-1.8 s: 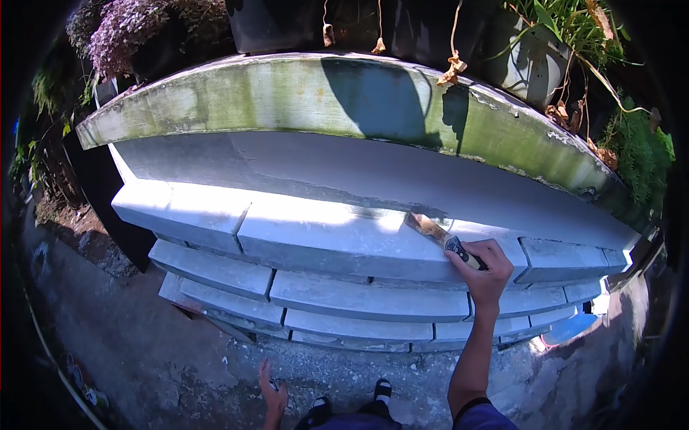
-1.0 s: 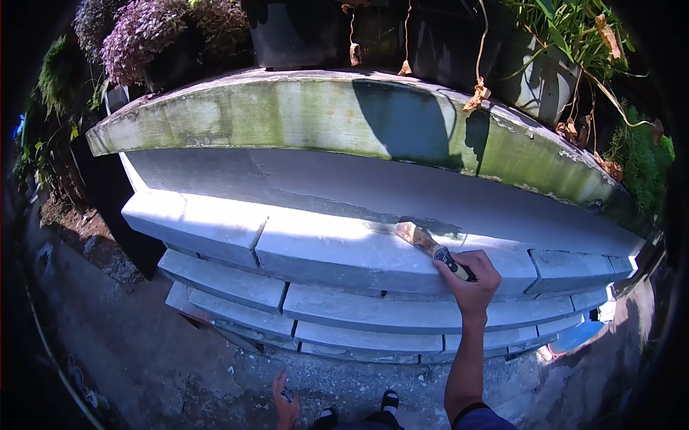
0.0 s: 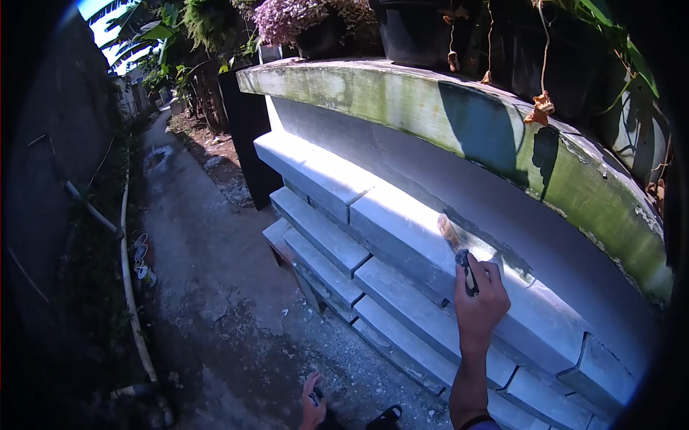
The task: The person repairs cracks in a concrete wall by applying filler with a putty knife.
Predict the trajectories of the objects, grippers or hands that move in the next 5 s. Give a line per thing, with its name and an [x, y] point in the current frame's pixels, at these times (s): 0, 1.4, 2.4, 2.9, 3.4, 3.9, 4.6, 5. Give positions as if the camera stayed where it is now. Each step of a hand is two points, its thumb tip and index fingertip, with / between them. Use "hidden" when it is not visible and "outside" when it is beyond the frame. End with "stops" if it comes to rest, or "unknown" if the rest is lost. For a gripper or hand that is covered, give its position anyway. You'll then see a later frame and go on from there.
black-handled putty knife: [460, 254] hidden [348, 175] [334, 158] [323, 144] [321, 137] [298, 152] [306, 141]
white-handled scraper: [315, 397] hidden [261, 185] [267, 182] [266, 181] [264, 181] [242, 185] hidden

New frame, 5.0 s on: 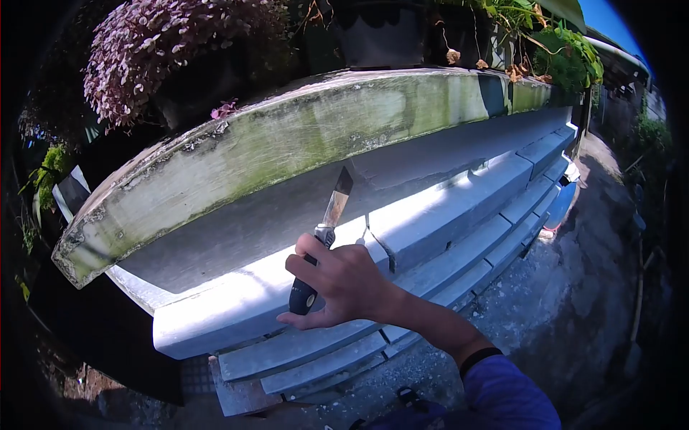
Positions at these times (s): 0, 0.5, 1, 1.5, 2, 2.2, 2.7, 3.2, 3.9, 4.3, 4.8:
black-handled putty knife: [323, 236] [324, 219] [310, 212] [301, 234] [298, 217] [309, 203] [317, 232] [337, 242] [370, 269] [463, 392] [519, 380]
left hand: [258, 401]/[244, 390] [182, 337]/[166, 321] [166, 321]/[153, 305] [165, 322]/[153, 306] [172, 322]/[159, 306] [182, 328]/[169, 311] [251, 357]/[233, 341] [293, 358]/[274, 346] [316, 368]/[295, 357] [325, 366]/[307, 355] [398, 383]/[390, 380]
right hand: [285, 312]/[303, 264] [284, 296]/[302, 254] [269, 291]/[291, 246] [272, 286]/[293, 248] [259, 284]/[283, 238] [270, 273]/[293, 222] [288, 326]/[303, 254] [314, 320]/[320, 262] [370, 355]/[366, 300] [448, 399]/[452, 382] [525, 374]/[526, 378]

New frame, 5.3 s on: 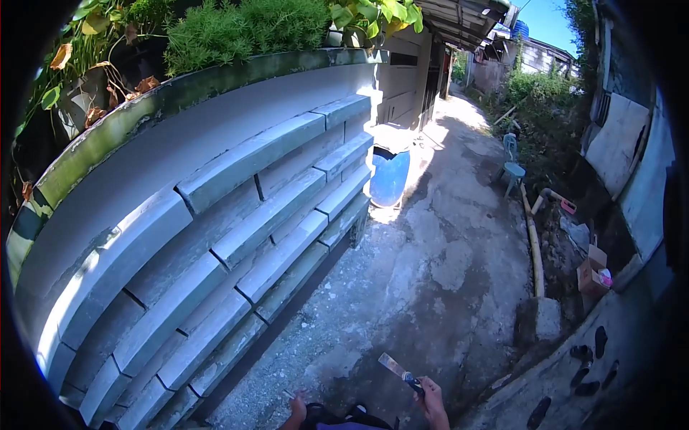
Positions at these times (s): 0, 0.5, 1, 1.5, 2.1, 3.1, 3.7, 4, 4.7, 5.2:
black-handled putty knife: [406, 376] [461, 295] [450, 245] [397, 134] [365, 86] [372, 85] [368, 85] [365, 84] [374, 92] [362, 82]
white-handled scraper: [291, 396] [345, 326] [360, 262] [357, 215] [346, 205] [322, 165] stops
left hand: [300, 391]/[304, 389] [352, 327]/[355, 324] [366, 259]/[368, 264] [361, 211]/[361, 217] [347, 201]/[342, 206] [332, 160]/[321, 169] [332, 161]/[321, 171] [332, 158]/[322, 169] stops
right hand: [425, 377]/[415, 380] [463, 299]/[455, 299] [454, 248]/[449, 251] [402, 138]/[400, 138] [369, 87]/[372, 83] [379, 79]/[380, 82] [377, 76]/[381, 78] [372, 76]/[375, 77] [380, 95]/[379, 91] [364, 89]/[365, 82]

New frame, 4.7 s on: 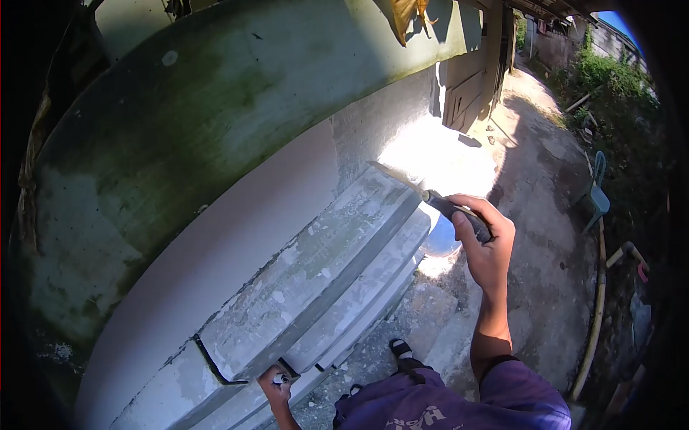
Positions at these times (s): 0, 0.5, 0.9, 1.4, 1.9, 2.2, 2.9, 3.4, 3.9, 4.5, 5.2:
black-handled putty knife: [433, 198] [386, 157] [379, 148] [376, 148] [372, 149] [373, 147] [371, 144] [375, 145] [371, 156] [373, 141] [374, 153]
right hand: [454, 219]/[452, 198] [393, 189]/[397, 158] [379, 173]/[382, 142] [376, 167]/[378, 136] [376, 170]/[378, 139] [373, 165]/[376, 134] [370, 163]/[372, 132] [374, 162]/[376, 132] [372, 168]/[375, 138] [373, 158]/[375, 127] [376, 170]/[377, 142]

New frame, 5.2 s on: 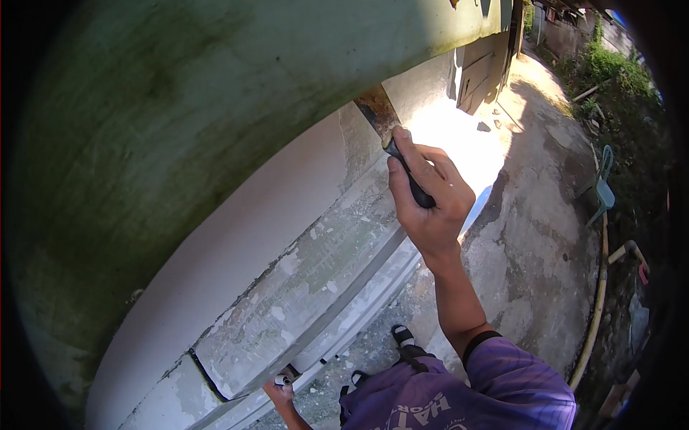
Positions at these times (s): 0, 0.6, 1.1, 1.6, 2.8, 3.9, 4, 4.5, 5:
black-handled putty knife: [393, 145] [399, 155] [394, 155] [393, 151] [390, 153] [388, 156] [391, 135] [396, 162] [399, 169]
right hand: [394, 165]/[397, 132] [396, 174]/[401, 141] [393, 173]/[397, 140] [393, 169]/[398, 135] [389, 167]/[394, 132] [389, 169]/[393, 134] [386, 159]/[392, 123] [400, 184]/[404, 152] [402, 192]/[406, 161]

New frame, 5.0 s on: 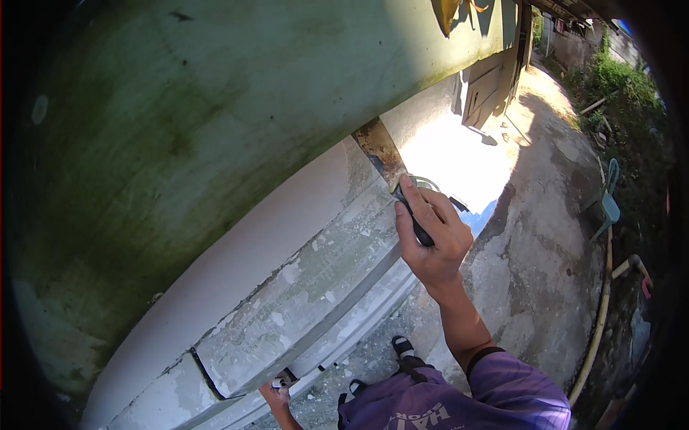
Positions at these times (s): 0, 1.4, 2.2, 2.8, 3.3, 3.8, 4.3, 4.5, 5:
black-handled putty knife: [398, 187] [401, 176] [400, 182] [396, 183] [400, 187] [401, 185] [397, 184] [402, 183] [398, 171]
right hand: [401, 209]/[405, 180] [402, 194]/[404, 169] [406, 201]/[405, 175] [404, 202]/[402, 176] [404, 206]/[404, 179] [404, 208]/[407, 181] [398, 202]/[403, 174] [403, 199]/[406, 172] [397, 190]/[403, 159]

